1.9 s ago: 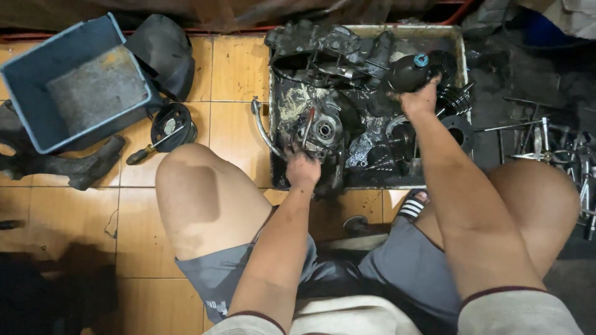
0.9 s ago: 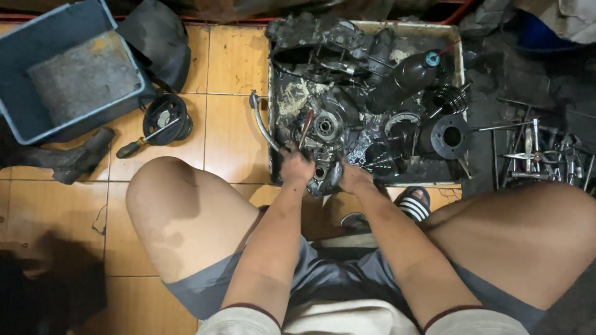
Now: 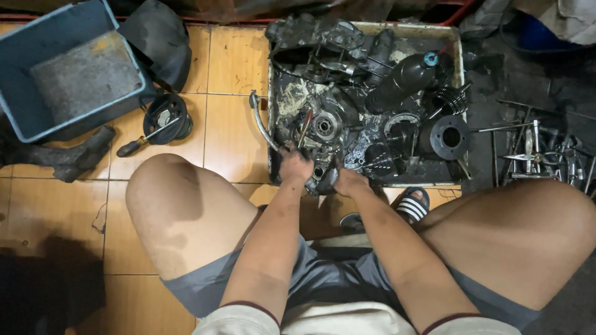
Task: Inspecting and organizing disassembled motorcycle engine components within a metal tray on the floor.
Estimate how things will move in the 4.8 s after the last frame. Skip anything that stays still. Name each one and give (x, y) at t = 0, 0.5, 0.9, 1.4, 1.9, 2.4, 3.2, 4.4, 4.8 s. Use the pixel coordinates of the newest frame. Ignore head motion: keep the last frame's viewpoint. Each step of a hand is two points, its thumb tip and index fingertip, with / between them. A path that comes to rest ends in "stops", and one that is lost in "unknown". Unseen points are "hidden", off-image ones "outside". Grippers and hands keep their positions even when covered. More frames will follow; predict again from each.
small red-handled cleaning brush: (304, 130) (304, 131) (304, 130) (304, 131) (304, 132) (304, 131) (347, 148) stops
right hand: (334, 182)/(339, 180) (336, 181)/(341, 156) (338, 188)/(334, 173) (337, 195)/(339, 184) (333, 208)/(330, 203) (338, 180)/(339, 172) (351, 156)/(355, 152) stops

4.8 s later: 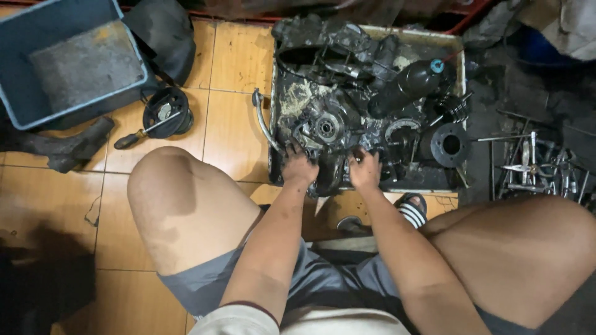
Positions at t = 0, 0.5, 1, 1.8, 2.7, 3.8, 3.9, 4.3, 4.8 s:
left hand: (317, 157)/(294, 141) (318, 161)/(295, 141) (316, 168)/(295, 144) (315, 167)/(294, 143) (313, 169)/(295, 144) (329, 150)/(300, 141) (330, 150)/(307, 146) (321, 151)/(307, 155) (312, 152)/(305, 158)
right hand: (349, 158)/(359, 155) (348, 157)/(348, 158) (350, 157)/(352, 158) (349, 157)/(349, 158) (339, 163)/(346, 163) (348, 165)/(349, 164) (345, 168)/(348, 167) (344, 167)/(347, 167) (346, 161)/(346, 162)

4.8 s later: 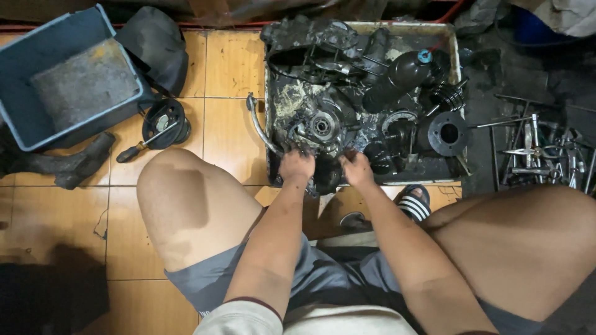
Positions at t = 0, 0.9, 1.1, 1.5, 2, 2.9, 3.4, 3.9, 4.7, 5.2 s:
right hand: (342, 158)/(343, 160) (343, 153)/(346, 153) (346, 152)/(347, 152) (338, 158)/(340, 155) (342, 153)/(344, 153) (346, 158)/(348, 158) (347, 158)/(348, 161) (341, 160)/(342, 161) (328, 163)/(336, 164) (341, 161)/(334, 163)

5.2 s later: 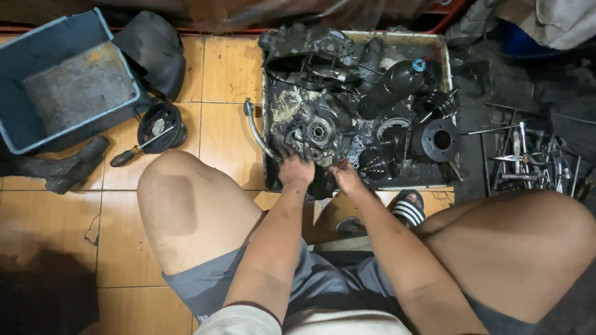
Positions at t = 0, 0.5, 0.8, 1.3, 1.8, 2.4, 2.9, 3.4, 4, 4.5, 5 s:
small red-handled cleaning brush: (329, 167) (328, 167) (330, 165) (331, 163) (330, 163) (330, 163) (330, 161) (331, 160) (339, 156) (338, 155) (334, 159)
left hand: (308, 154)/(298, 161) (309, 152)/(293, 150) (307, 154)/(297, 161) (310, 151)/(300, 161) (307, 154)/(298, 160) (307, 153)/(298, 160) (307, 153)/(299, 162) (309, 153)/(298, 159) (306, 156)/(300, 164) (307, 155)/(297, 161) (307, 152)/(289, 150)
right hand: (338, 167)/(331, 168) (320, 171)/(328, 169) (330, 169)/(334, 171) (329, 165)/(334, 170) (331, 167)/(338, 169) (331, 166)/(333, 165) (330, 168)/(334, 168) (330, 165)/(335, 164) (345, 156)/(346, 158) (339, 158)/(342, 162) (329, 163)/(331, 159)

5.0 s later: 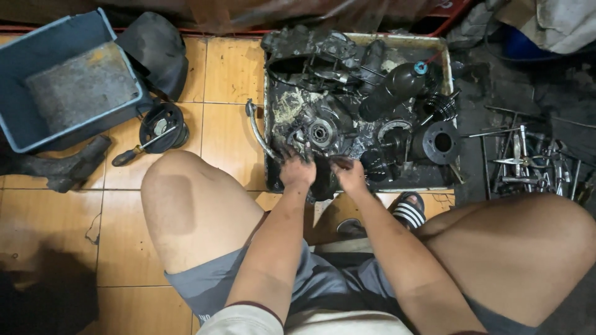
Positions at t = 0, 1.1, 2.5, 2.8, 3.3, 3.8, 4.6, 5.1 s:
small red-handled cleaning brush: (335, 161) (330, 165) (347, 156) (343, 158) (337, 161) stops
left hand: (309, 153)/(291, 151) (310, 153)/(293, 151) (309, 154)/(294, 153) (310, 153)/(297, 158) stops
right hand: (331, 165)/(333, 160) (326, 172)/(331, 168) (353, 159)/(355, 158) (346, 163)/(347, 161) (338, 166)/(339, 166) (335, 168)/(341, 170) (341, 162)/(341, 163) (333, 167)/(339, 167)

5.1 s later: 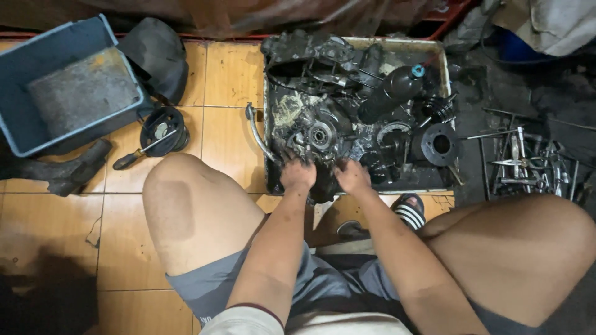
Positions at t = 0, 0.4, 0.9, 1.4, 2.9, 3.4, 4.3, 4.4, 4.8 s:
engine crankcase half with kick-start lever: (319, 144) (316, 144) (317, 143) (316, 145) (312, 144) (306, 145) (311, 122) (313, 122) (297, 116)
small red-handled cleaning brush: (335, 163) (334, 161) (331, 166) (336, 163) (327, 187) (329, 150) (356, 83) (359, 79) (375, 77)
left hand: (310, 157)/(299, 162) (307, 159)/(298, 165) (307, 155)/(298, 162) (306, 158)/(298, 166) (304, 183)/(296, 185) (299, 151)/(287, 155) (298, 146)/(285, 137) (300, 159)/(287, 149) (296, 151)/(283, 152)
right hand: (332, 169)/(338, 168) (335, 165)/(339, 167) (330, 170)/(334, 169) (334, 167)/(342, 169) (324, 204)/(327, 179) (314, 183)/(317, 160) (336, 99)/(344, 80) (341, 94)/(348, 72) (385, 80)/(400, 83)

